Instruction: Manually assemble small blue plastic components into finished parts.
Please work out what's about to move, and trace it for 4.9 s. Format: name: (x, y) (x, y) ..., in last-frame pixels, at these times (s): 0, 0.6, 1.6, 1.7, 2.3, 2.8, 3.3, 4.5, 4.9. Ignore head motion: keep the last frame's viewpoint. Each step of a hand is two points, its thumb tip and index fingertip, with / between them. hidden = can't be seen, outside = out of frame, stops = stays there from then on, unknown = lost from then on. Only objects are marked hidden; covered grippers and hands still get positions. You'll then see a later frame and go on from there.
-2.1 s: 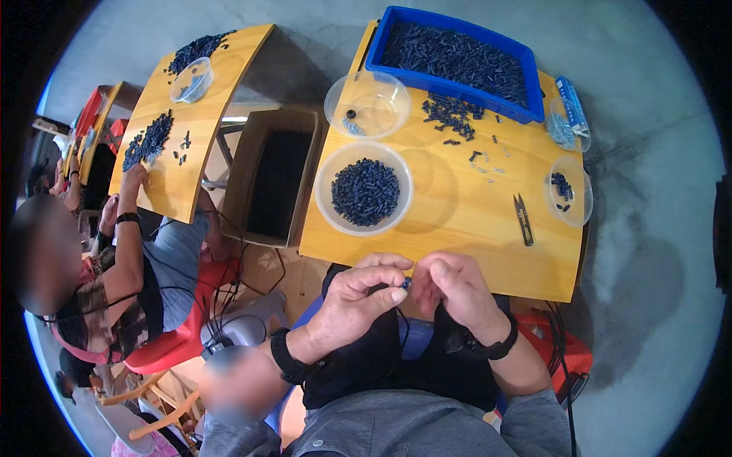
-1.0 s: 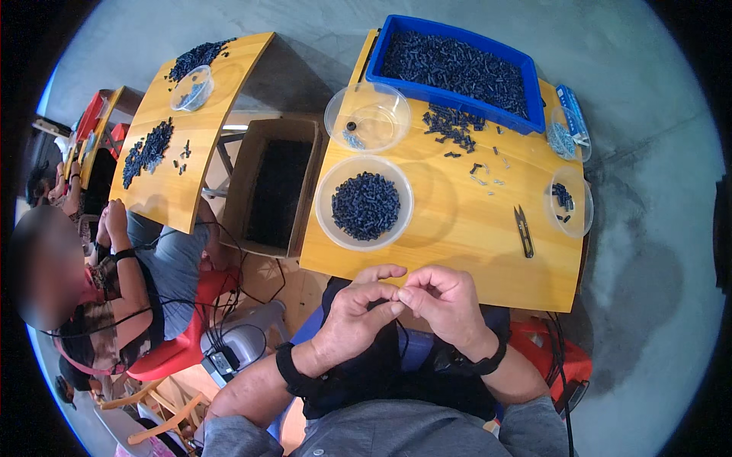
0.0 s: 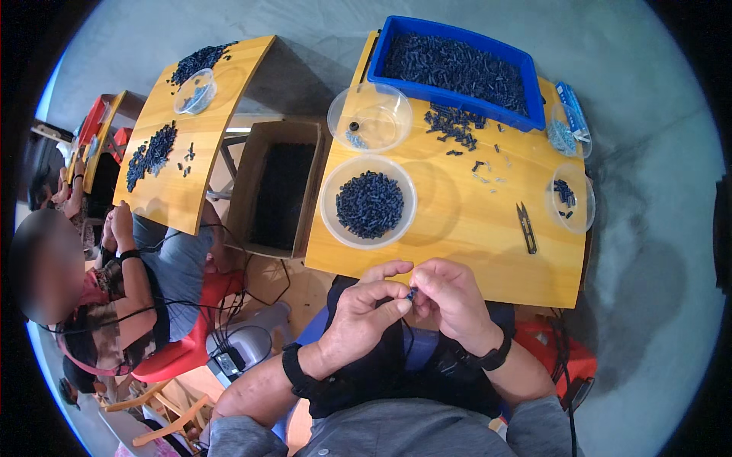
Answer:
small dark blue plastic sleeve: (412, 294) (404, 293) (412, 309) (414, 312) hidden hidden (404, 305) hidden hidden
left hand: (404, 307)/(411, 300) (403, 304)/(408, 296) (409, 314)/(416, 312) (409, 318)/(416, 316) (406, 315)/(419, 310) (398, 309)/(410, 300) (403, 310)/(412, 312) (386, 312)/(389, 297) (386, 310)/(390, 297)
right hand: (419, 275)/(412, 284) (407, 285)/(405, 289) (421, 284)/(414, 331) (419, 283)/(416, 333) (404, 288)/(418, 330) (397, 291)/(398, 326) (411, 278)/(398, 321) (481, 146)/(484, 147) (467, 141)/(474, 141)

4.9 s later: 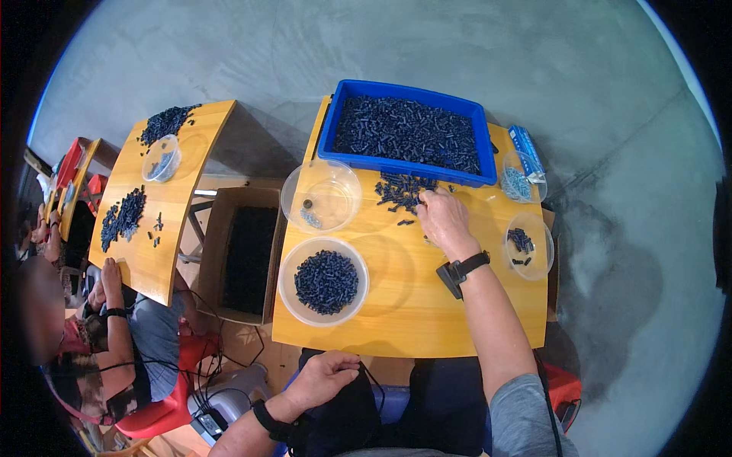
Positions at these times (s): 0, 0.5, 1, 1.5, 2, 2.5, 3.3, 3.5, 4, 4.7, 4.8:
small dark blue plastic sleeve: hidden hidden hidden (422, 195) (405, 272) (370, 345) hidden hidden hidden (367, 368) (368, 368)
tiny light blue plastic pin: (456, 240) (456, 240) (456, 240) (456, 240) (456, 240) (456, 240) (456, 240) (447, 255) (424, 293) (372, 368) (371, 367)
left hand: (355, 374)/(358, 361) (354, 371)/(357, 361) (355, 368)/(359, 360) (354, 368)/(357, 360) (349, 358)/(352, 339) (361, 369)/(361, 340) (338, 351)/(347, 351) (347, 355)/(355, 355) (351, 363)/(359, 361) (361, 371)/(372, 366) (361, 371)/(372, 366)
right hand: (421, 205)/(428, 205) (422, 200)/(428, 199) (436, 201)/(433, 197) (426, 199)/(430, 198) (408, 279)/(408, 278) (375, 349)/(373, 345) (454, 264)/(453, 255) (452, 258)/(450, 249) (443, 269)/(441, 268) (380, 365)/(380, 364) (379, 367)/(378, 365)

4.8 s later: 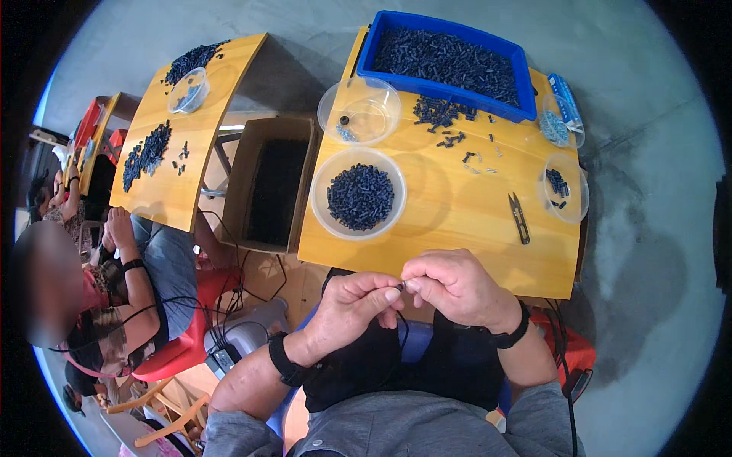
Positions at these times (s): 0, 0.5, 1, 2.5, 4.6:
right hand: (413, 285)/(411, 283) (408, 292)/(407, 288) (405, 288)/(404, 283) (464, 161)/(472, 166) (414, 283)/(412, 276)

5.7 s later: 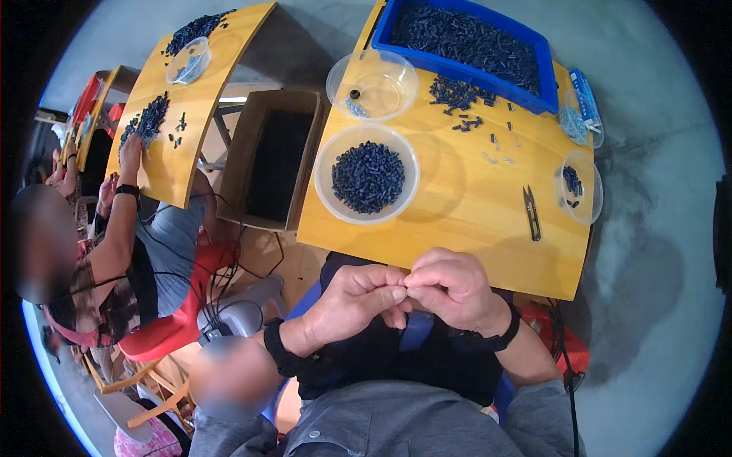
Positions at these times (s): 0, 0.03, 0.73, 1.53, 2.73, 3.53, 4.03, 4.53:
left hand: (400, 290)/(411, 291) (401, 291)/(412, 290) (404, 294)/(416, 289) (406, 305)/(423, 302) (390, 290)/(401, 264) (379, 289)/(383, 274) stops
right hand: (412, 288)/(413, 284) (413, 289)/(414, 284) (451, 266)/(435, 276) (404, 275)/(415, 324) (435, 250)/(437, 288) (528, 155)/(530, 158) (483, 144)/(482, 139) (478, 121)/(483, 123)

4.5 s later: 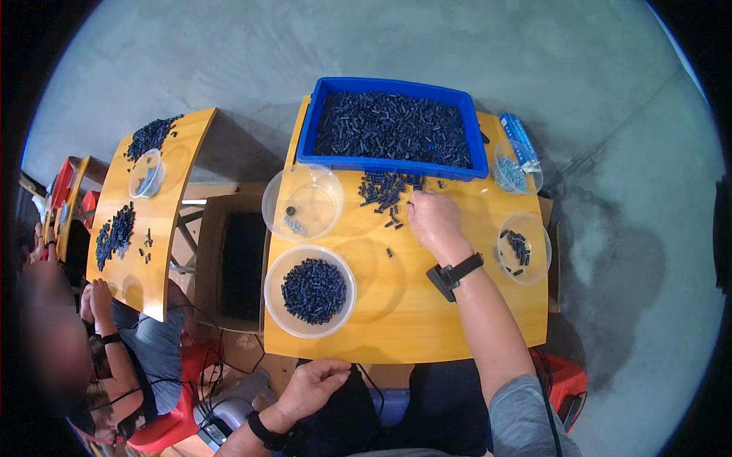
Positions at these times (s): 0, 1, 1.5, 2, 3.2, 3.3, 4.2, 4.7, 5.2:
right hand: (413, 206)/(419, 206) (370, 260)/(375, 252) (391, 226)/(393, 227) (433, 193)/(429, 184) (409, 203)/(414, 207) (409, 209)/(414, 214) (397, 210)/(400, 205) (400, 221)/(399, 213) (397, 219)/(395, 216)

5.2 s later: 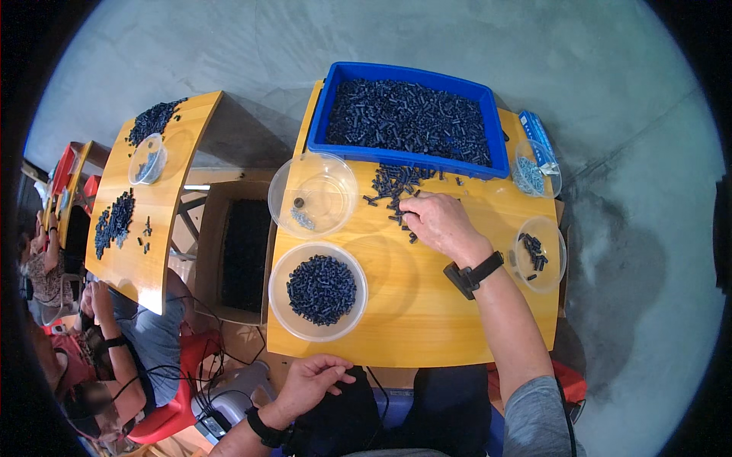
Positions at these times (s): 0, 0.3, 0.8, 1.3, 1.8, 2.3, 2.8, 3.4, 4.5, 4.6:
small dark blue plastic sleeve: hidden hidden hidden (418, 206) (399, 308) (366, 365) (373, 372) (369, 369) (384, 384) (382, 382)
left hand: (341, 370)/(348, 365) (340, 370)/(348, 365) (340, 368)/(348, 365) (340, 370)/(347, 365) (351, 370)/(355, 357) (364, 371)/(372, 360) (372, 378)/(376, 373) (368, 377)/(374, 369) (377, 386)/(384, 377) (378, 384)/(384, 378)
right hand: (411, 216)/(408, 213) (414, 208)/(412, 205) (426, 206)/(425, 204) (424, 212)/(428, 213) (404, 314)/(403, 310) (376, 377)/(375, 374) (459, 257)/(459, 255) (442, 239)/(444, 240) (394, 382)/(391, 380) (392, 383)/(389, 381)

